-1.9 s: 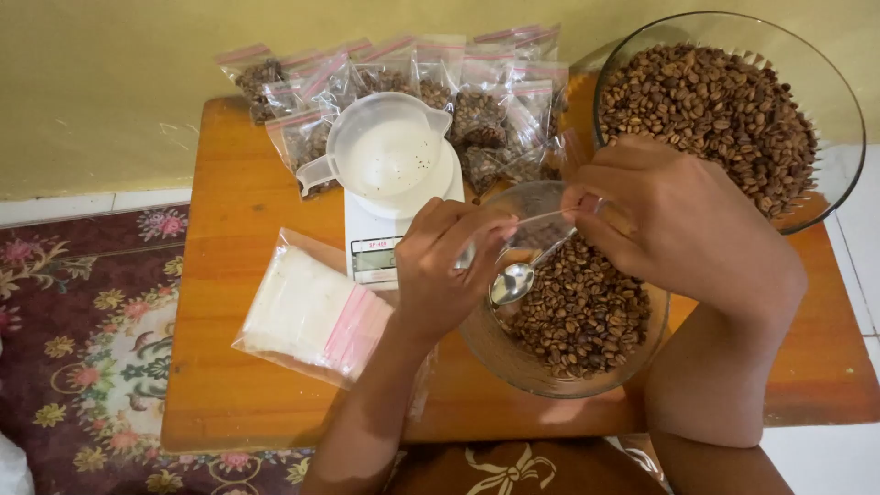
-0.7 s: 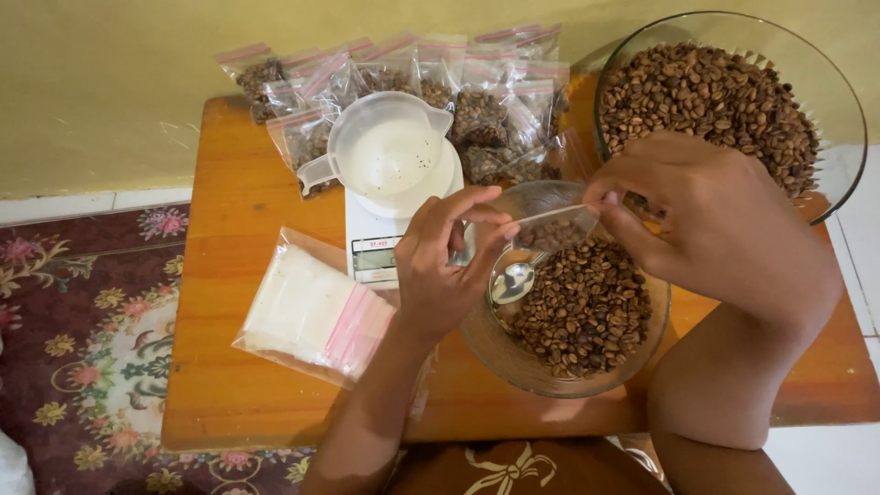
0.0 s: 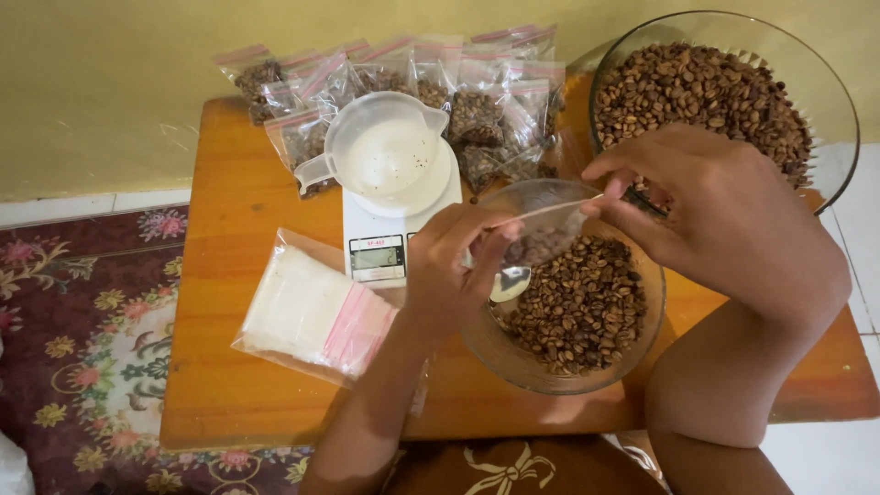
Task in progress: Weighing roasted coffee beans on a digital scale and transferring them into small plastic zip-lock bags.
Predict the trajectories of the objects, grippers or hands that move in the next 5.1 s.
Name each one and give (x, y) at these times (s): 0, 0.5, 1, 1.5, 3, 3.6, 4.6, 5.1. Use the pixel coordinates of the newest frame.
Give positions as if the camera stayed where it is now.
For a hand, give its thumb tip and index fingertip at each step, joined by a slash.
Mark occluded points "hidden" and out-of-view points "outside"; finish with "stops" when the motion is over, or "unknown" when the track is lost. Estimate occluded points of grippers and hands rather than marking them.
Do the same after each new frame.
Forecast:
small zip bag of coffee beans: (543, 228) (426, 98) (273, 70) (315, 69) stops
metal spoon: (523, 272) (523, 272) (523, 272) (523, 272) (535, 268) (534, 270) (587, 283) (554, 215)
left hand: (512, 227)/(517, 217) (365, 73)/(368, 60) (223, 42)/(235, 30) (286, 60)/(291, 61) (312, 168)/(328, 167) (323, 174)/(338, 199) stops
right hand: (601, 208)/(599, 169) (598, 216)/(601, 172) (601, 217)/(594, 184) (609, 218)/(591, 185) (601, 220)/(602, 229) (572, 232)/(569, 233) (659, 246)/(624, 247) (617, 197)/(601, 185)

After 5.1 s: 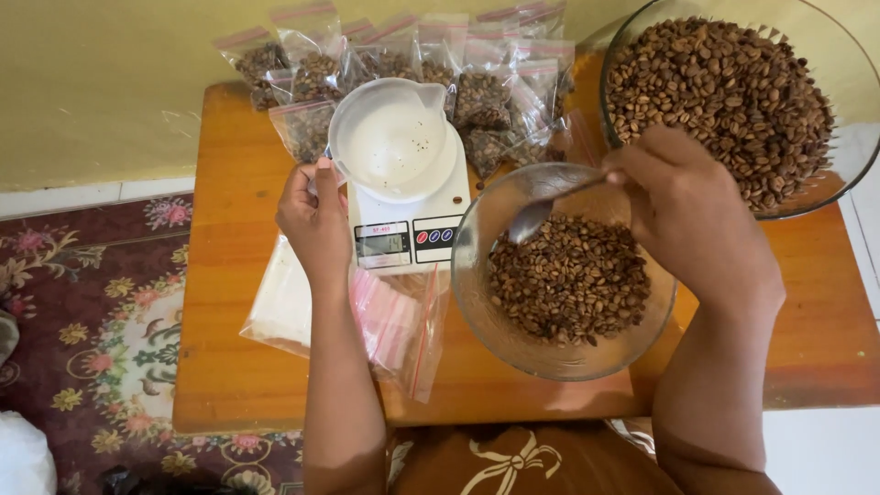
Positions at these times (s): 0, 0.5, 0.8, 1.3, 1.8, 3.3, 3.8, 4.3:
metal spoon: (561, 195) (554, 212) (553, 226) (592, 185) (535, 116) (570, 206) (531, 112) (587, 186)
clear plastic measuring cup: (389, 135) (400, 136) (439, 137) (459, 137) stops
left hand: (325, 164)/(341, 184) (323, 172)/(346, 194) (371, 177)/(395, 190) (394, 177)/(415, 193) (401, 178)/(424, 192) (394, 179)/(416, 194) stops
right hand: (625, 179)/(609, 166) (597, 197)/(590, 186) (590, 203)/(595, 213) (652, 157)/(652, 151) (595, 100)/(594, 96) (638, 174)/(625, 179) (610, 97)/(612, 107) (660, 153)/(640, 151)

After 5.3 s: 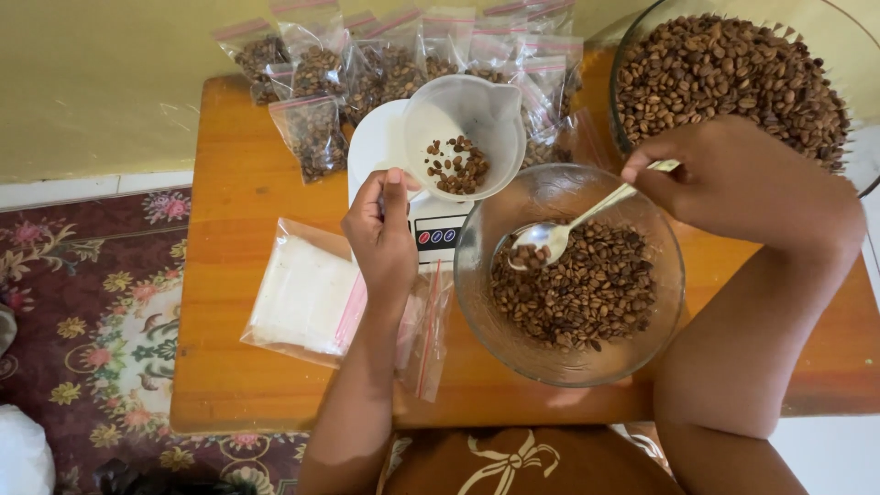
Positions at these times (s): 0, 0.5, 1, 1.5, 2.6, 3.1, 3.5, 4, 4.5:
metal spoon: (584, 216) (540, 118) (579, 192) (579, 221) (573, 157) (547, 105) (591, 204) (550, 221) (575, 214)
right hand: (651, 180)/(640, 181) (612, 93)/(608, 115) (648, 156)/(647, 161) (613, 200)/(605, 191) (651, 116)/(652, 128) (629, 74)/(631, 97) (650, 162)/(654, 166) (593, 198)/(592, 191) (620, 178)/(616, 180)

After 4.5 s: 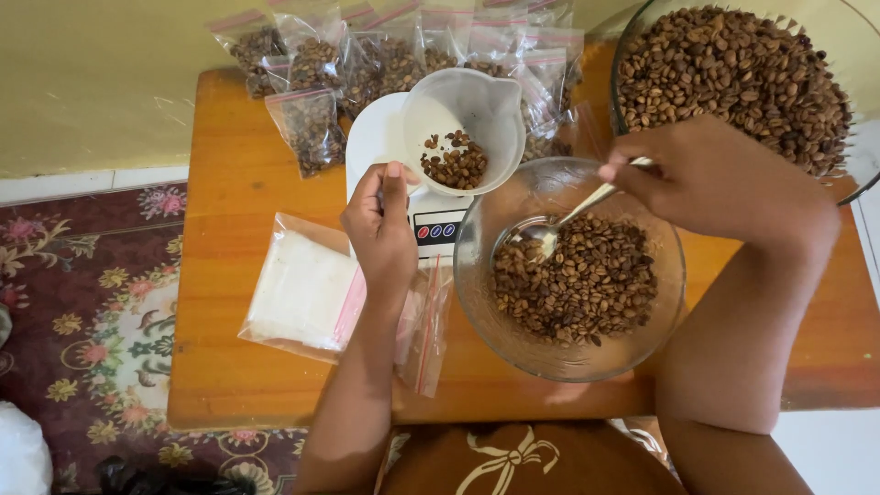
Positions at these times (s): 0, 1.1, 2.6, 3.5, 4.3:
metal spoon: (575, 212) (540, 149) (601, 197) (600, 196) (563, 225)
right hand: (619, 175)/(615, 177) (618, 115)/(635, 127) (669, 161)/(671, 179) (669, 165)/(657, 169) (607, 201)/(599, 193)

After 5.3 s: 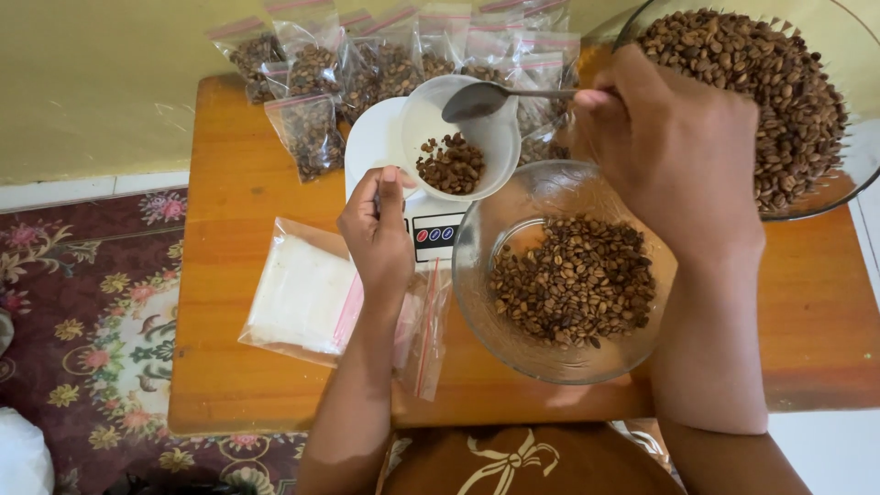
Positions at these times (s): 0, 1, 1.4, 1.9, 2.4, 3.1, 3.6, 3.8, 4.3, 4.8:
metal spoon: (525, 94) (559, 232) (569, 224) (590, 163) (507, 120) (582, 197) (582, 206) stops
clear plastic measuring cup: (459, 136) (459, 136) (457, 136) (457, 136) (459, 138) (399, 127) (369, 117) (382, 123) (391, 125) (389, 126)
left hand: (391, 173)/(416, 190) (391, 172)/(415, 188) (389, 172)/(416, 189) (390, 173)/(416, 190) (392, 172)/(416, 190) (333, 163)/(362, 180) (302, 164)/(335, 170) (315, 164)/(347, 179) (298, 165)/(354, 176) (291, 168)/(325, 163)
right hand: (589, 77)/(612, 99) (596, 195)/(582, 188) (601, 177)/(600, 183) (670, 108)/(681, 132) (563, 99)/(588, 113) (629, 157)/(644, 167) (627, 167)/(637, 177) (625, 164)/(630, 171) stops

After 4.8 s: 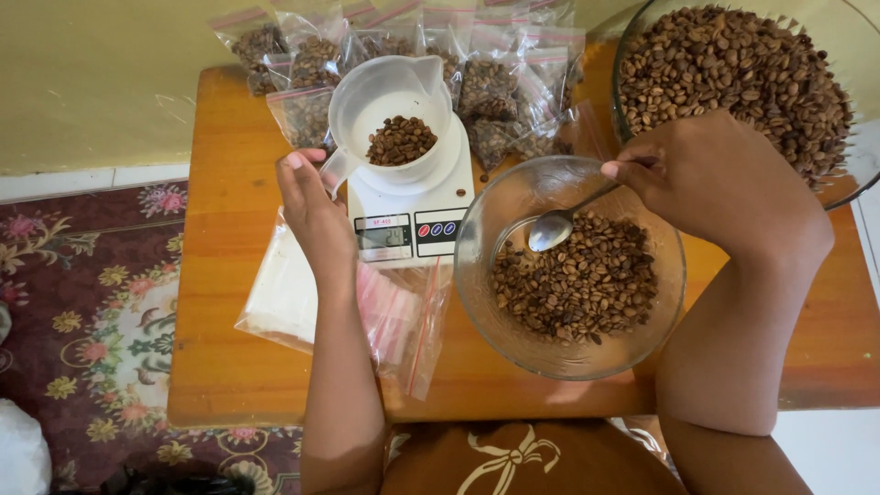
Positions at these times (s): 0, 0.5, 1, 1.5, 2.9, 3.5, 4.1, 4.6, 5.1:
metal spoon: (583, 203) (582, 203) (579, 204) (551, 215) (554, 208) stops
pack of empty zip bags: (362, 307) (362, 307) (362, 307) (362, 307) (328, 286) (331, 293) (336, 293) (348, 299) (332, 296)
small empty zip bag: hidden hidden hidden hidden hidden hidden hidden (389, 266) (482, 224)
left hand: (292, 160)/(325, 157) (289, 159)/(323, 158) (293, 160)/(324, 157) (271, 171)/(281, 170) (366, 264)/(384, 250) (360, 283)/(372, 263) (366, 281)/(376, 266) (358, 278)/(369, 263) (392, 308)/(388, 287)
right hand: (628, 165)/(631, 165) (625, 170)/(625, 167) (617, 171)/(623, 167) (591, 164)/(595, 157) (441, 274)/(417, 281) (402, 290)/(393, 284) (397, 294)/(403, 301) (427, 278)/(426, 284) (529, 216)/(517, 212)

